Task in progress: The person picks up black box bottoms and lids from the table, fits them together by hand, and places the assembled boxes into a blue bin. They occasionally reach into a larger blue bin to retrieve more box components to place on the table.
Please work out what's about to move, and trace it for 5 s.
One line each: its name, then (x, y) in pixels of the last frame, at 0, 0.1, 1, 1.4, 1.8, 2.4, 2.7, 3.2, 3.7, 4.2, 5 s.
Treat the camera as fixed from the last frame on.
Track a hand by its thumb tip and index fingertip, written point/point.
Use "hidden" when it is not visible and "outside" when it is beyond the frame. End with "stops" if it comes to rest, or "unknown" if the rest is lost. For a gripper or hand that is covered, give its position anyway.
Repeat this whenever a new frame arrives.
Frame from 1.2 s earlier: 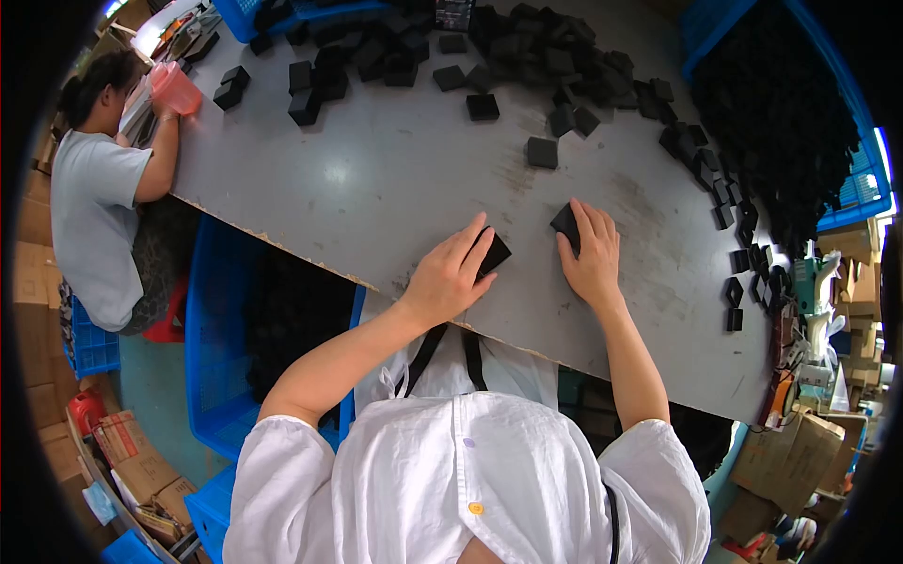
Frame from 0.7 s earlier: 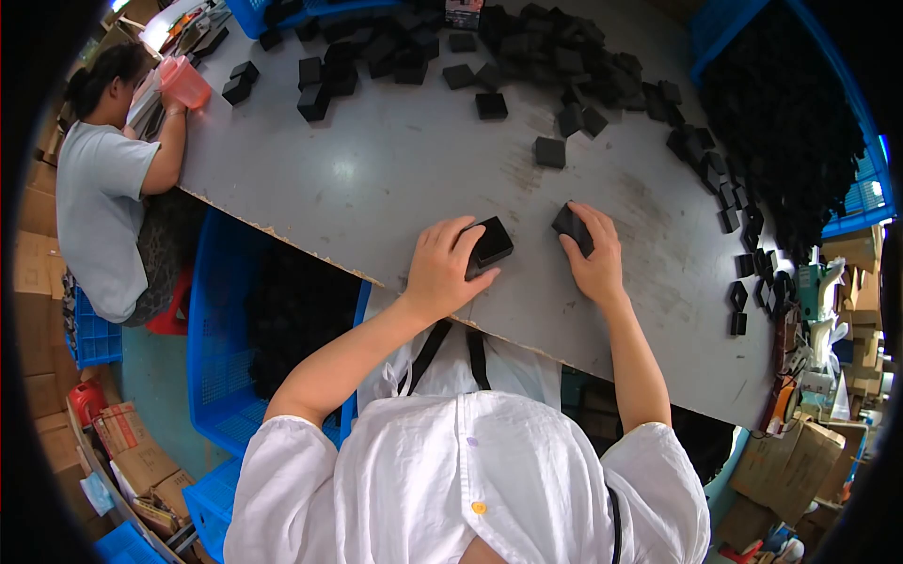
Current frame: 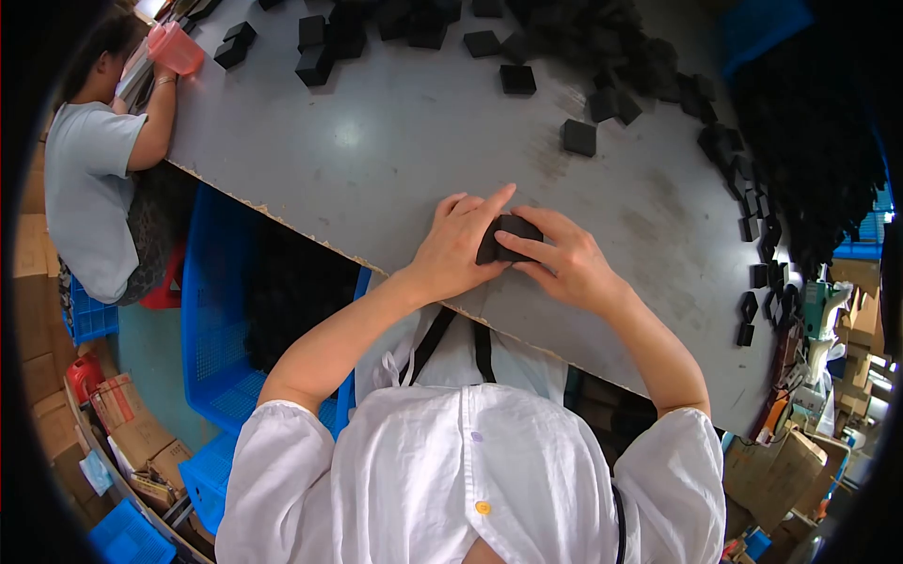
black box bottom: hidden hidden (384, 106) (481, 208) (571, 269) (561, 259) (566, 260) (505, 257) (494, 264) (493, 255) (462, 246)
black box lid: (578, 137) (578, 137) (565, 154) (573, 180) hidden hidden hidden hidden hidden hidden hidden
black box lid: hidden hidden hidden hidden hidden hidden hidden (708, 175) (588, 244) (595, 246) (483, 237)
bunch of black box halves: (746, 204) (746, 204) (746, 204) (746, 204) (746, 204) (759, 235) (695, 159) (677, 151) stops
left hand: (505, 261)/(516, 189) (505, 263)/(519, 194) (389, 111)/(389, 79) (481, 233)/(503, 169) (565, 282)/(606, 244) (548, 279)/(589, 261) (554, 275)/(595, 251) (501, 272)/(532, 241) (481, 285)/(510, 267) (476, 273)/(508, 262) (481, 265)/(481, 189)
right hand: (523, 267)/(506, 238) (522, 268)/(504, 239) (568, 165)/(576, 138) (584, 181)/(584, 164) (718, 241)/(726, 229) (757, 247)/(768, 245) (707, 191)/(724, 182) (691, 184)/(694, 182) (587, 242)/(606, 219) (575, 267)/(594, 230) (492, 268)/(475, 235)

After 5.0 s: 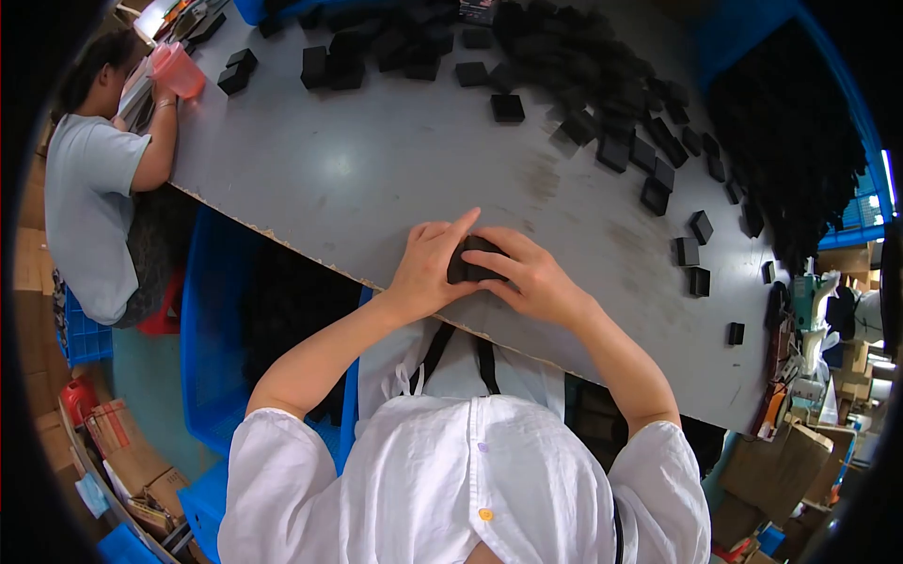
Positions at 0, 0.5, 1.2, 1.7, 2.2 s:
black box bottom: (508, 109) (508, 109) (421, 189) (498, 252) (502, 249)
black box half: hidden hidden (531, 197) (583, 127) (583, 127)
black box lid: (614, 152) (614, 152) (614, 152) (614, 152) (576, 190)
left hand: (481, 283)/(479, 212) (468, 286)/(487, 224) (432, 203)/(432, 168) (504, 283)/(517, 225) (502, 277)/(527, 230)
right hand: (491, 285)/(475, 254) (497, 277)/(480, 245) (516, 206)/(521, 179) (585, 176)/(595, 146) (581, 209)/(584, 177)

